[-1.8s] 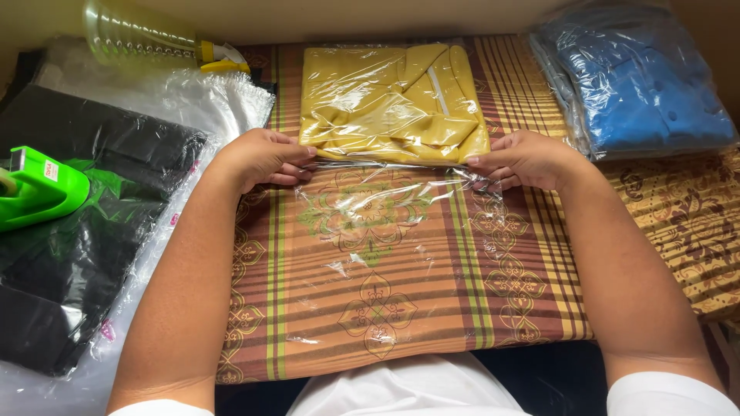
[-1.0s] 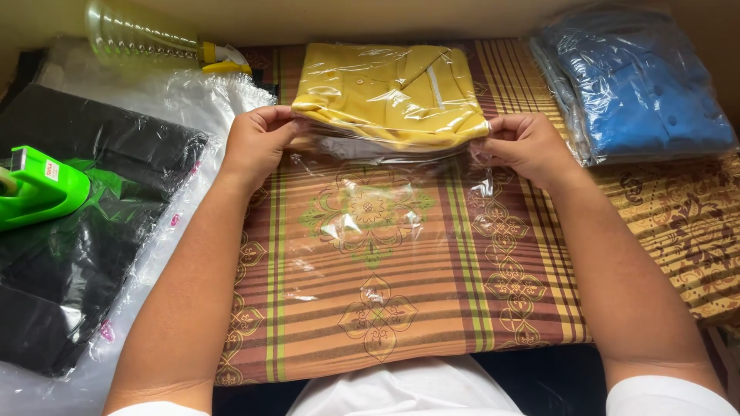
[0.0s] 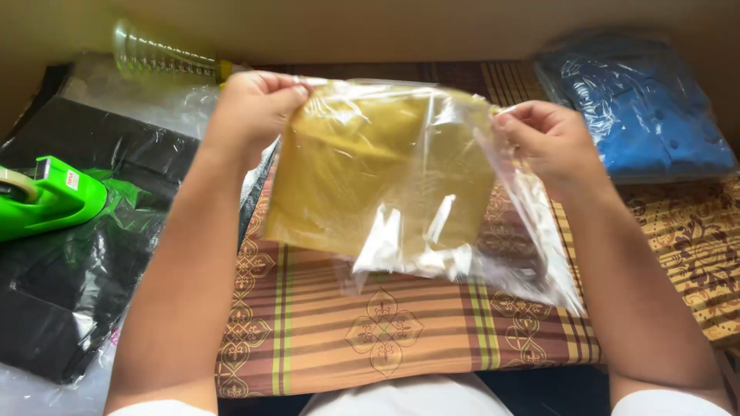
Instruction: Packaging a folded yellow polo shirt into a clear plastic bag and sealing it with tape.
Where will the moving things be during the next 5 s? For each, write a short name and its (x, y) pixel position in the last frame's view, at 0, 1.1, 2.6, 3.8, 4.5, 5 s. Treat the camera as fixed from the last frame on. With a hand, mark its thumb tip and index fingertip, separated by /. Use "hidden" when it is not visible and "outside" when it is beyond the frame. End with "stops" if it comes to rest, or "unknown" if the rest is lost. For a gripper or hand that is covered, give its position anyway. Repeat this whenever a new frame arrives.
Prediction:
yellow polo shirt in clear plastic bag: (384, 171) (383, 182) (407, 195) (405, 207) (411, 204) (403, 204)
left hand: (302, 93)/(311, 92) (305, 164)/(300, 174) (314, 127)/(309, 137) (314, 215)/(294, 197) (423, 200)/(407, 151) (404, 192)/(382, 135)
right hand: (501, 123)/(498, 122) (466, 250)/(463, 232) (479, 106)/(489, 95) (514, 238)/(499, 183) (537, 166)/(534, 127) (404, 191)/(405, 145)

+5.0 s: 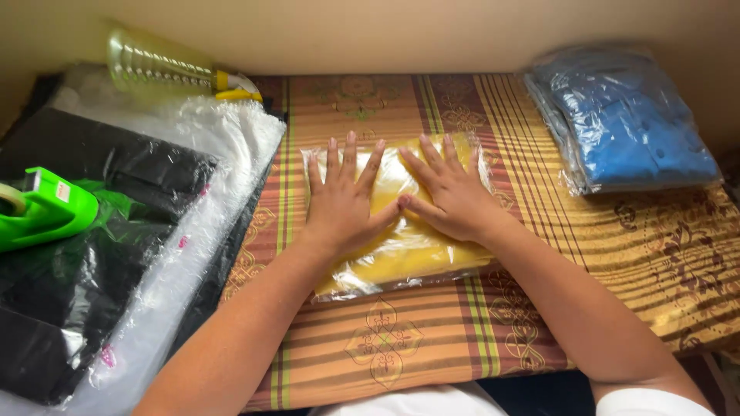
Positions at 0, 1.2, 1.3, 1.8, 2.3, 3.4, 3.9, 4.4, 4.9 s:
yellow polo shirt in clear plastic bag: (399, 214) (397, 213) (398, 213) (399, 213) (400, 211) (397, 200) (396, 147) (389, 146) (391, 145)
left hand: (400, 202)/(378, 143) (390, 186)/(378, 154) (390, 185)/(378, 154) (391, 184)/(379, 157) (391, 186)/(378, 160) (386, 264)/(395, 219) (384, 225)/(389, 167) (371, 190)/(369, 185) (393, 200)/(393, 155)
right hand: (400, 201)/(401, 154) (395, 199)/(399, 153) (394, 198)/(398, 154) (397, 199)/(401, 157) (397, 196)/(401, 159) (447, 274)/(420, 198) (434, 216)/(423, 168) (434, 205)/(425, 192) (441, 199)/(430, 191)

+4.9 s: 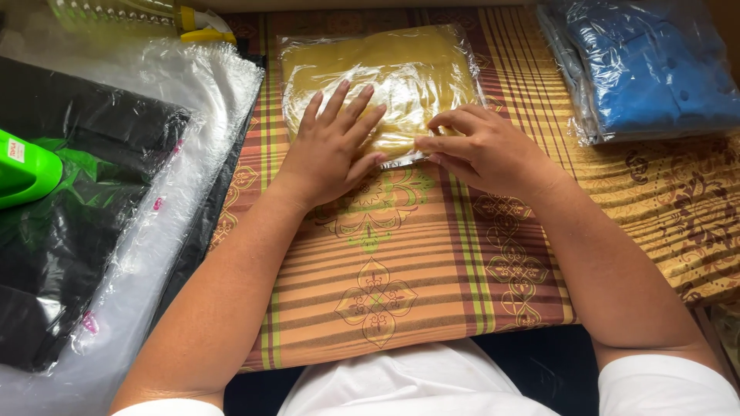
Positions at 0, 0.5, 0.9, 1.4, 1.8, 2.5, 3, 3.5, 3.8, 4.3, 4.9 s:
yellow polo shirt in clear plastic bag: (382, 95) (381, 98) (376, 98) (372, 97) (389, 89) (396, 106) stops
piece of clear tape: hidden hidden hidden hidden hidden hidden hidden hidden outside outside (20, 142)
left hand: (385, 156)/(384, 107) (379, 157)/(385, 115) (371, 163)/(383, 133) (378, 154)/(377, 148) (384, 160)/(379, 141) (397, 168)/(397, 157) (396, 167)/(394, 160) (397, 167)/(394, 159) (393, 163)/(391, 157) stops
right hand: (437, 154)/(425, 146) (445, 149)/(439, 138) (441, 154)/(432, 139) (400, 122)/(402, 109) (17, 124)/outside outside outside outside outside/(9, 137) outside/(39, 145) (22, 143)/(54, 145)

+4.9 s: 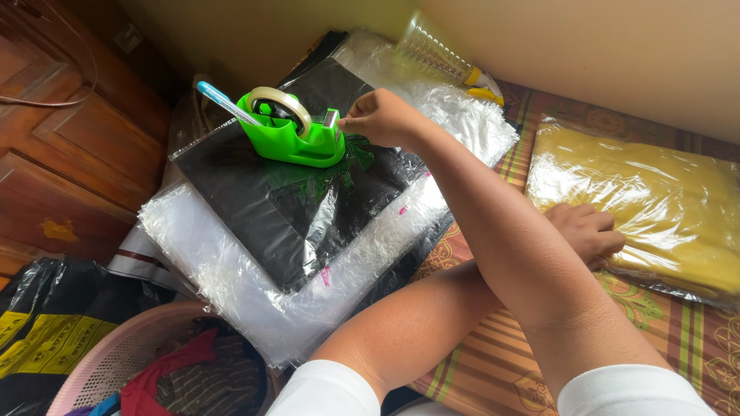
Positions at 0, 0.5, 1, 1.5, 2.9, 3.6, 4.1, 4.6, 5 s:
yellow polo shirt in clear plastic bag: (638, 208) (662, 211) (655, 213) (663, 217) (658, 216) (657, 212) (661, 213) stops
piece of clear tape: (340, 125) (528, 66) (705, 262) (685, 282) (703, 270) (708, 256) (708, 259) (719, 263) (718, 258)
left hand: (604, 257)/(605, 253) (598, 266)/(623, 249) (595, 278)/(597, 261) (601, 278)/(603, 262) (613, 265)/(622, 251) (613, 266)/(617, 255) (625, 262)/(622, 255) (610, 271)/(625, 250) (630, 258)/(626, 255)
right hand: (342, 126)/(353, 134) (514, 141)/(536, 69) (668, 307)/(706, 258) (704, 297)/(692, 279) (696, 291)/(704, 270) (689, 282)/(714, 254) (679, 292)/(712, 260) (703, 298)/(729, 266) (708, 289)/(729, 258)

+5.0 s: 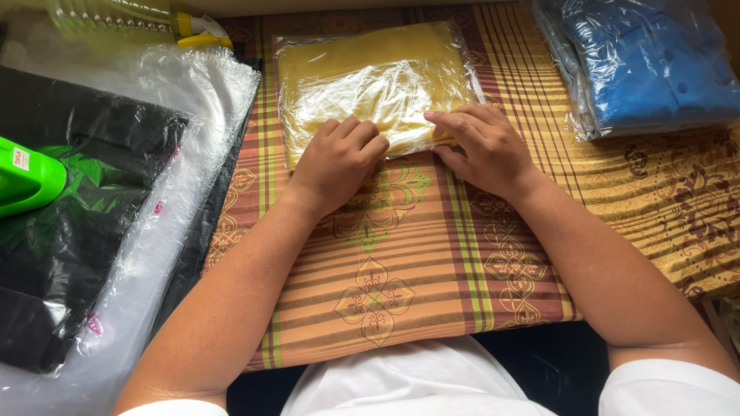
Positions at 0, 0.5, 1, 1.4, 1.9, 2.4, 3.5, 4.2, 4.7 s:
piece of clear tape: (428, 116) (437, 117) (476, 69) (461, 61) (446, 79) (452, 72) (434, 86) (435, 74) (462, 100)
left hand: (379, 146)/(374, 145) (385, 152)/(372, 154) (384, 148)/(380, 150) (385, 148)/(382, 151) (382, 150)/(375, 148) (384, 146)/(373, 157) (370, 159)/(371, 144) (372, 135)/(378, 125) (387, 131)/(383, 134)
right hand: (438, 143)/(429, 113) (438, 140)/(435, 118) (458, 111)/(476, 67) (433, 125)/(458, 68) (431, 135)/(443, 79) (429, 137)/(449, 73) (435, 148)/(429, 132) (431, 111)/(441, 119) (444, 133)/(461, 103)

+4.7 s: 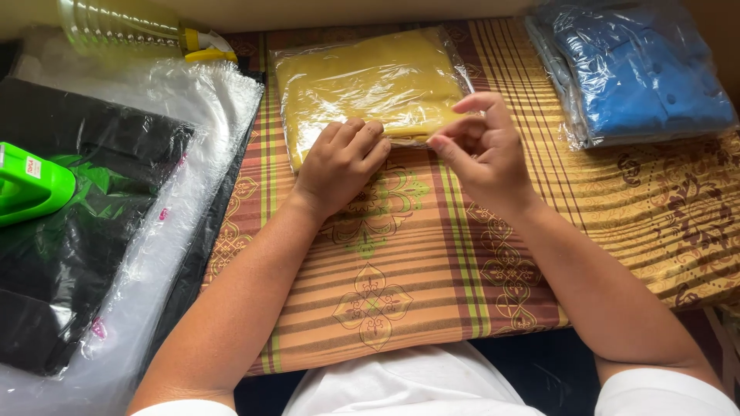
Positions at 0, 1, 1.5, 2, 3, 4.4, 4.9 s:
yellow polo shirt in clear plastic bag: (372, 96) (369, 96) (368, 96) (370, 97) (372, 96) (372, 109) (374, 119)
piece of clear tape: (456, 107) (444, 80) (441, 85) (446, 87) (415, 107) (406, 118) (403, 130)
right hand: (439, 139)/(454, 111) (428, 131)/(433, 131) (428, 134)/(432, 135) (432, 141)/(444, 83) (409, 150)/(411, 106) (409, 145)/(407, 114) (412, 149)/(402, 128)

